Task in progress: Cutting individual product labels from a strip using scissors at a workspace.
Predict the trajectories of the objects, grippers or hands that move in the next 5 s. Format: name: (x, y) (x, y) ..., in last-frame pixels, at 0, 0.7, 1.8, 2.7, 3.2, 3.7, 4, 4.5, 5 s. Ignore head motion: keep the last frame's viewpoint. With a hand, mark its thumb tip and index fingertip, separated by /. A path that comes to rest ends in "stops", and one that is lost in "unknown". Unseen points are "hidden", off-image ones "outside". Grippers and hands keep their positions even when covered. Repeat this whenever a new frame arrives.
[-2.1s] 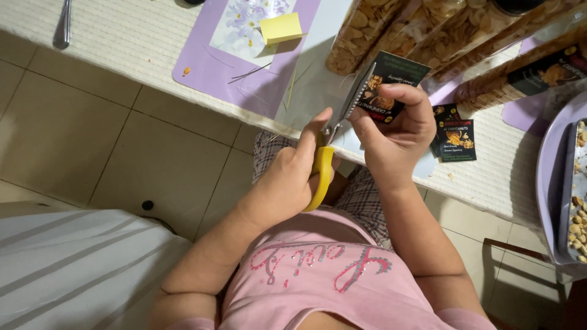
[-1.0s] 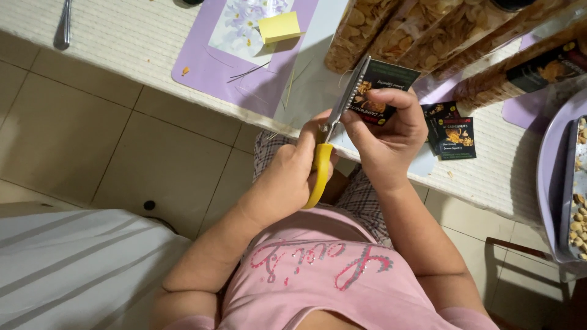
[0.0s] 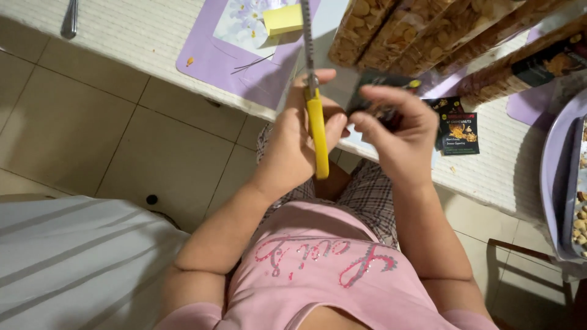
yellow-handled scissors: (313, 93) (341, 138) (337, 135) (336, 136) (335, 135) (334, 133) (334, 130) (333, 130) (329, 124)
black product label: (383, 99) (426, 82) (422, 82) (418, 84) (414, 85) (407, 85) (400, 87) (396, 87) (385, 88)
left hand: (341, 119)/(331, 78) (334, 163)/(340, 108) (329, 161)/(338, 106) (325, 164)/(338, 108) (324, 161)/(337, 108) (321, 162)/(336, 107) (326, 159)/(334, 103) (323, 157)/(334, 102) (331, 156)/(333, 110)
right hand: (348, 117)/(368, 88) (391, 97)/(421, 73) (382, 95)/(421, 68) (384, 94)/(418, 68) (380, 95)/(412, 69) (378, 94)/(405, 71) (366, 97)/(394, 76) (362, 98)/(387, 76) (348, 97)/(374, 74)

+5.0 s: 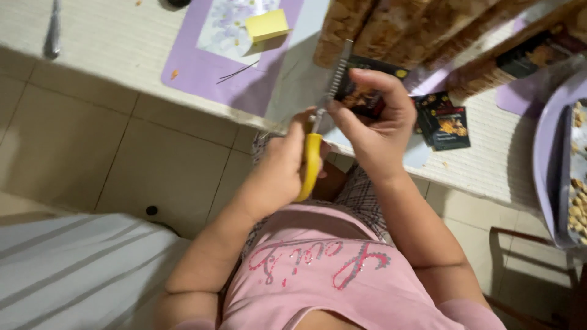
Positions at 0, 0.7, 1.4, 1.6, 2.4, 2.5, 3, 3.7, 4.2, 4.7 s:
yellow-handled scissors: (316, 129) (261, 29) (243, 27) (245, 26) (250, 27) (248, 26) (248, 25) (342, 86) (331, 79) (332, 92)
black product label: (371, 88) (477, 137) (455, 126) stops
banded stack of black labels: (365, 129) (365, 129) (365, 129) (365, 129) (368, 123) (370, 121) (373, 111) (350, 118) (362, 124) hidden
black product label: hidden hidden hidden hidden hidden hidden hidden (385, 110) (380, 104) (402, 100)
left hand: (321, 161)/(319, 115) (290, 28)/(272, 20) (267, 26)/outside (268, 28)/(255, 2) (271, 30)/(264, 8) (271, 30)/(264, 8) (275, 33)/(263, 9) (361, 104)/(360, 62) (355, 96)/(346, 53) (368, 109)/(348, 66)
right hand: (332, 101)/(355, 78) (499, 138)/(503, 93) (465, 116)/(469, 114) (428, 125)/(426, 122) (378, 141)/(376, 104) (381, 131)/(379, 103) (397, 115)/(399, 91) (371, 123)/(390, 88) (376, 155)/(395, 92) (384, 119)/(422, 76)

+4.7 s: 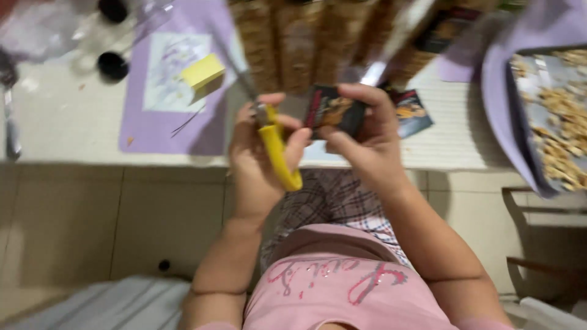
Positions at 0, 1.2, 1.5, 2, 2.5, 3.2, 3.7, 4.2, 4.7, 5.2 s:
yellow-handled scissors: (266, 124) (274, 161) (274, 162) (274, 162) (273, 161) (273, 162) (274, 162) (272, 161) (271, 160) (234, 134)
black product label: (335, 113) (317, 104) (318, 104) (317, 103) (319, 104) (319, 106) (317, 106) (312, 109) (308, 112) (287, 123)
left hand: (306, 129)/(273, 96) (277, 180)/(263, 135) (283, 180)/(265, 135) (278, 181)/(263, 135) (281, 180)/(264, 136) (282, 180)/(269, 138) (280, 185)/(269, 140) (281, 181)/(267, 137) (280, 183)/(268, 139) (265, 159)/(242, 119)
right hand: (324, 134)/(346, 86) (294, 126)/(318, 99) (294, 125)/(317, 99) (294, 124)/(316, 99) (297, 125)/(316, 101) (297, 124)/(312, 105) (295, 122)/(310, 104) (287, 127)/(302, 108) (285, 128)/(299, 111) (272, 144)/(289, 113)

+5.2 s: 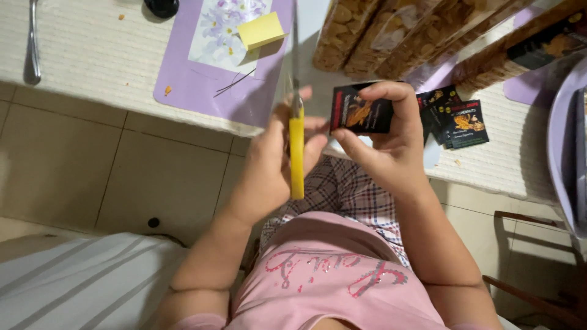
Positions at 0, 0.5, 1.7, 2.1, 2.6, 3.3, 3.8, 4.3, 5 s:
yellow-handled scissors: (297, 110) (294, 95) (336, 142) stops
black product label: (362, 109) (368, 97) (416, 80) (415, 80) (417, 81) (420, 84) (420, 85) (394, 95) (395, 95)
left hand: (325, 143)/(310, 95) (332, 121)/(314, 80) (326, 171)/(331, 111) (326, 173)/(332, 112) (328, 172)/(333, 112) (323, 172)/(335, 114) (318, 175)/(337, 118) (333, 163)/(334, 111) (334, 164)/(334, 113)
right hand: (340, 129)/(368, 98) (343, 134)/(356, 100) (376, 107)/(408, 89) (374, 107)/(406, 89) (375, 108)/(406, 91) (377, 106)/(402, 91) (378, 107)/(401, 93) (356, 117)/(375, 104) (355, 115)/(374, 103)

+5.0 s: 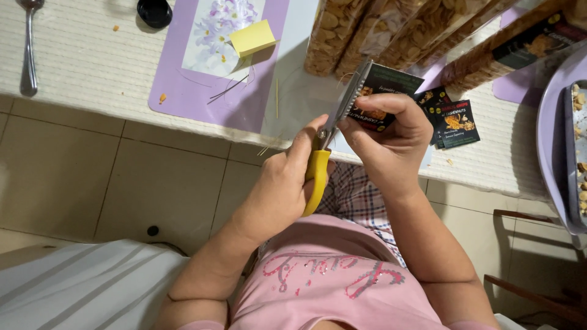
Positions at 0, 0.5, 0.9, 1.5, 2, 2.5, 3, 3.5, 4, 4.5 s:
yellow-handled scissors: (324, 144) (298, 124) (316, 130) (330, 141) (330, 141) (331, 143) (289, 101) (300, 109) (330, 148) (331, 147)
black product label: (382, 97) (374, 99) (375, 98) (382, 101) (381, 101) (381, 101) (344, 131) (376, 97) (405, 85) (404, 86)
left hand: (326, 166)/(324, 117) (323, 150)/(316, 103) (335, 161)/(323, 101) (330, 168)/(328, 112) (329, 168)/(328, 113) (336, 166)/(331, 117) (315, 126)/(301, 79) (332, 140)/(327, 98) (324, 176)/(323, 117) (326, 176)/(324, 114)
right hand: (344, 118)/(362, 106) (344, 121)/(368, 102) (347, 124)/(390, 77) (350, 123)/(392, 89) (348, 122)/(390, 90) (347, 121)/(390, 90) (338, 159)/(367, 76) (346, 121)/(366, 96) (369, 110)/(398, 88) (372, 109)/(398, 88)

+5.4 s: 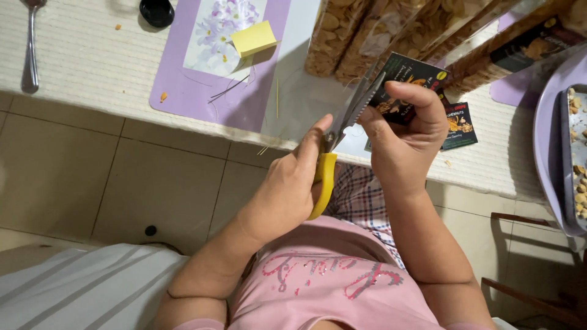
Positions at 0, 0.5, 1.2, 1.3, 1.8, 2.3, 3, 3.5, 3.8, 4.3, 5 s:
yellow-handled scissors: (330, 147) (330, 147) (324, 145) (325, 145) (326, 147) (328, 148) (328, 144) (290, 98) (306, 105) (337, 145) (335, 144)
black product label: (406, 88) (407, 89) (399, 89) (398, 90) (393, 93) (394, 94) (382, 99) (347, 128) (375, 103) (419, 81) (415, 83)
left hand: (325, 171)/(327, 116) (329, 169)/(330, 120) (320, 173)/(319, 114) (319, 169)/(321, 115) (316, 174)/(322, 117) (323, 172)/(326, 120) (328, 170)/(326, 116) (315, 122)/(300, 74) (335, 129)/(317, 77) (324, 172)/(330, 112) (322, 171)/(330, 113)
right hand: (368, 108)/(391, 93) (364, 107)/(390, 91) (364, 109)/(385, 93) (359, 110)/(382, 94) (358, 110)/(378, 96) (359, 109)/(378, 97) (347, 115)/(363, 103) (339, 157)/(360, 107) (341, 131)/(354, 105) (379, 106)/(410, 91) (378, 107)/(409, 77)

